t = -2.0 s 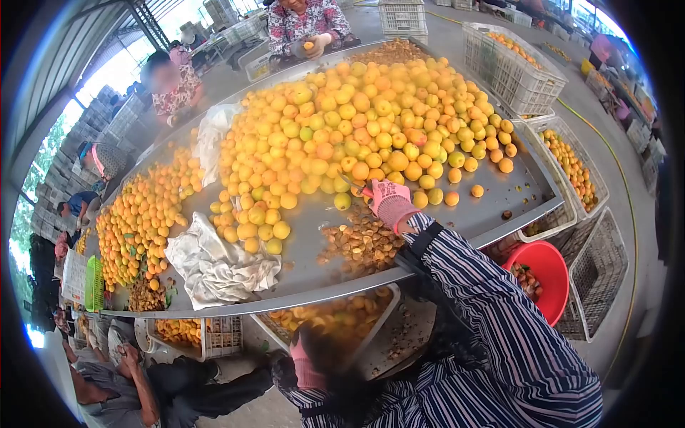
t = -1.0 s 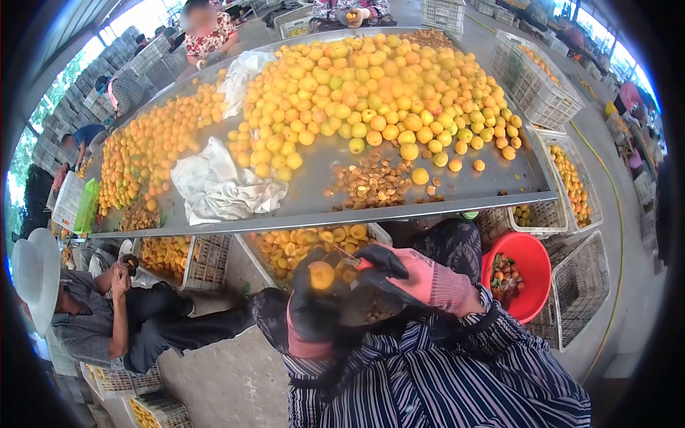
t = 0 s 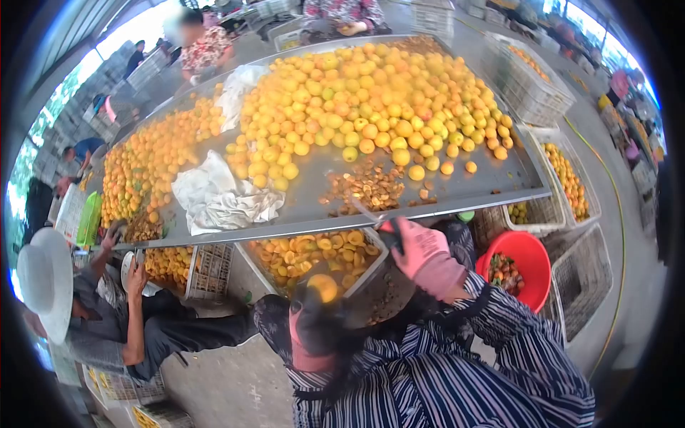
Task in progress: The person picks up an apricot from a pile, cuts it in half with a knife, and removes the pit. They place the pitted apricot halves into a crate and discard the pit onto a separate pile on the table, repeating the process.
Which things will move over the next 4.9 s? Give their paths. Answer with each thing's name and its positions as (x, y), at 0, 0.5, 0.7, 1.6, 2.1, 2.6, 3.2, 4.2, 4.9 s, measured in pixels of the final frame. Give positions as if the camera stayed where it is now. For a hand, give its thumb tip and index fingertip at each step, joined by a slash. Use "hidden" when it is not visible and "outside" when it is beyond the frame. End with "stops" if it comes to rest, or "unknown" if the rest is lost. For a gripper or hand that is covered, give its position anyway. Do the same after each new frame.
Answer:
red-handled pitting knife: (379, 223) (346, 294) (345, 296) (344, 283) (342, 288) (338, 288) (340, 275) (343, 228) (347, 242)
orange apricot: (322, 288) (310, 285) (307, 285) (306, 262) (302, 259) (307, 268) hidden hidden hidden
left hand: (314, 288)/(323, 268) (295, 298)/(306, 260) (295, 295)/(299, 260) (287, 262)/(305, 238) (288, 260)/(305, 241) (284, 263)/(313, 246) (261, 261)/(293, 253) (339, 262)/(340, 251) (358, 281)/(344, 256)
right hand: (392, 253)/(389, 232) (371, 314)/(348, 290) (368, 315)/(349, 292) (362, 303)/(344, 280) (362, 305)/(348, 283) (349, 303)/(345, 271) (338, 291)/(333, 271) (349, 253)/(354, 228) (352, 263)/(344, 244)

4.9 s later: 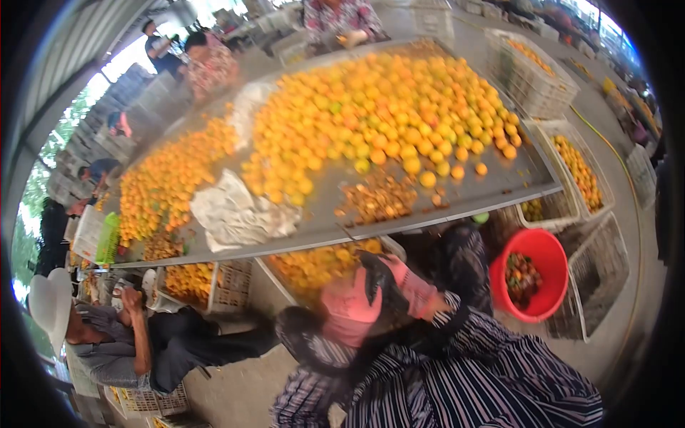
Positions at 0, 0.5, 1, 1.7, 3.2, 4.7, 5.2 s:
red-handled pitting knife: (362, 253) (349, 261) (324, 278) (352, 255) (380, 295) (403, 267) (402, 248)
orange apricot: hidden (348, 290) (333, 296) (314, 303) (322, 304) (348, 318) (351, 298)
left hand: (374, 290)/(360, 266) (347, 288)/(338, 279) (320, 292)/(327, 285) (303, 299)/(311, 288) (303, 291)/(333, 281) (368, 310)/(372, 289) (362, 291)/(361, 269)
right hand: (368, 272)/(359, 254) (347, 266)/(343, 267) (326, 296)/(328, 276) (335, 264)/(321, 264) (364, 313)/(351, 287) (388, 284)/(379, 271) (390, 272)/(381, 261)

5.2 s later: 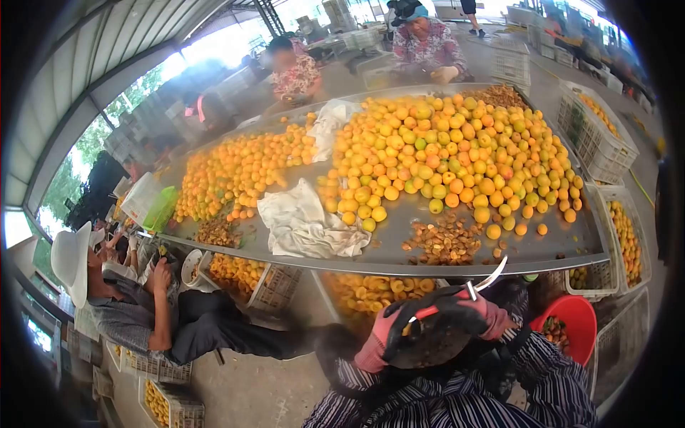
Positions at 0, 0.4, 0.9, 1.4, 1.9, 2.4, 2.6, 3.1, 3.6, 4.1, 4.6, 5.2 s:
red-handled pitting knife: (462, 294) (430, 309) (456, 284) (440, 270) (434, 266) (514, 218) (488, 228) (484, 274) (446, 303) (441, 305) (418, 323) (445, 286)
orange apricot: (407, 330) (412, 310) (418, 284) (404, 253) hidden hidden hidden hidden hidden hidden hidden hidden
yellow-orange apricot: (493, 231) (493, 231) (493, 231) (493, 231) (493, 231) (493, 231) (488, 239) (460, 275) (410, 317) (389, 317) (400, 329) (388, 320)
left hand: (418, 326)/(423, 306) (401, 271)/(405, 270) (434, 280)/(435, 264) (396, 235)/(415, 245) (394, 245)/(410, 250) (358, 308)/(378, 308) (368, 313)/(386, 314) (418, 298)/(420, 284) (399, 316)/(414, 304) (378, 320)/(391, 303) (384, 326)/(406, 312) (382, 322)/(391, 304)
right hand: (447, 314)/(440, 301) (423, 317)/(421, 293) (441, 293)/(437, 267) (426, 276)/(420, 254) (417, 282)/(416, 255) (509, 222)/(513, 216) (493, 231)/(498, 223) (481, 265)/(469, 269) (437, 323)/(437, 307) (448, 319)/(436, 300) (436, 339)/(425, 321) (447, 311)/(447, 291)

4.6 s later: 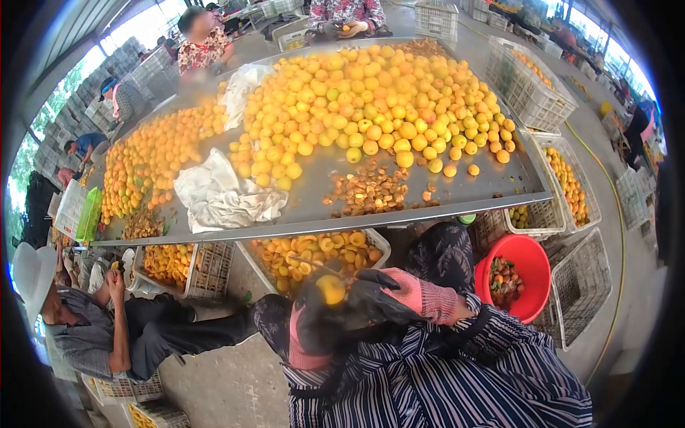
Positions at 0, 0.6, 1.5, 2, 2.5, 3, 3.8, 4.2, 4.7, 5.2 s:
red-handled pitting knife: (348, 279) (372, 233) (345, 289) (336, 284) (335, 283) (331, 287) (339, 265) (377, 233) (386, 262) (396, 216)
yellow-orange apricot: (330, 289) (315, 280) (316, 278) (303, 264) (303, 266) (301, 269) (284, 274) (322, 284) (320, 283) (335, 252)
left hand: (308, 288)/(333, 268) (306, 284)/(314, 262) (310, 280)/(315, 257) (289, 265)/(300, 245) (289, 263)/(301, 249) (280, 263)/(301, 251) (269, 266)/(290, 259) (316, 276)/(328, 265) (306, 276)/(327, 267) (335, 238)/(342, 237)
right hand: (372, 294)/(356, 276) (379, 261)/(376, 239) (369, 302)/(353, 283) (358, 301)/(346, 281) (354, 299)/(342, 280) (343, 301)/(337, 279) (349, 274)/(338, 267) (362, 250)/(347, 238) (363, 278)/(355, 264) (379, 228)/(361, 227)

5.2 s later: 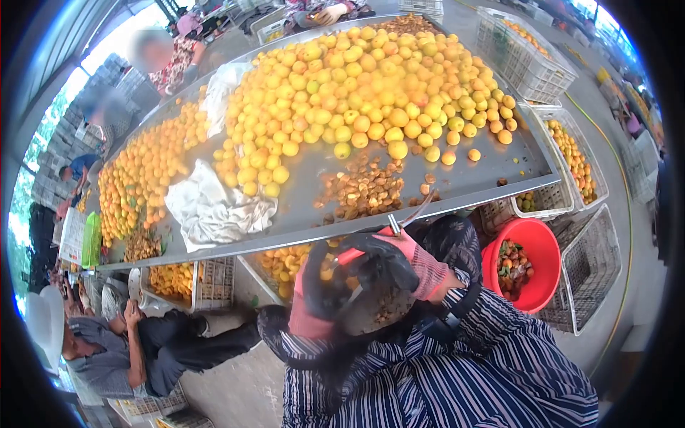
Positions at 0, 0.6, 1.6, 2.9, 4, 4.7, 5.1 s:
red-handled pitting knife: (387, 231) (417, 160) (394, 143) (344, 309) (333, 305) (342, 296) (337, 304)
yellow-orange apricot: (326, 270) (353, 208) (352, 253) hidden hidden hidden hidden
large yellow apricot: (397, 150) (397, 150) hidden (314, 294) (297, 284) (318, 280) (305, 288)
left hand: (325, 255)/(332, 252) (352, 196)/(359, 198) (369, 259)/(369, 239) (290, 313)/(298, 276) (278, 287)/(291, 263) (293, 282)/(320, 264) (272, 283)/(309, 268)
right hand: (368, 248)/(349, 246) (408, 162)/(402, 161) (395, 150)/(404, 143) (363, 324)/(343, 302) (353, 321)/(343, 303) (357, 311)/(347, 295) (357, 316)/(344, 294)

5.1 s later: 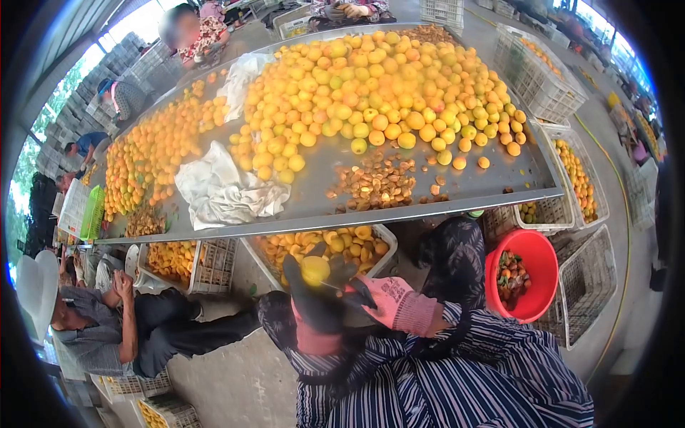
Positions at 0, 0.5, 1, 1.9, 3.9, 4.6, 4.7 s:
red-handled pitting knife: (346, 289) (360, 281) (347, 254) (341, 257) (412, 186) (406, 141) (404, 138)
large yellow apricot: (315, 271) (319, 266) (323, 269) (330, 273) hidden hidden hidden
left hand: (287, 260)/(323, 249) (294, 258)/(326, 250) (323, 265)/(345, 260) (301, 268)/(315, 253) (364, 168)/(359, 163) (343, 263)/(341, 252) (328, 263)/(321, 254)
right hand: (365, 302)/(354, 280) (356, 287)/(343, 286) (357, 276)/(355, 249) (347, 266)/(335, 260) (394, 192)/(393, 178) (408, 144)/(409, 131) (406, 144)/(408, 128)

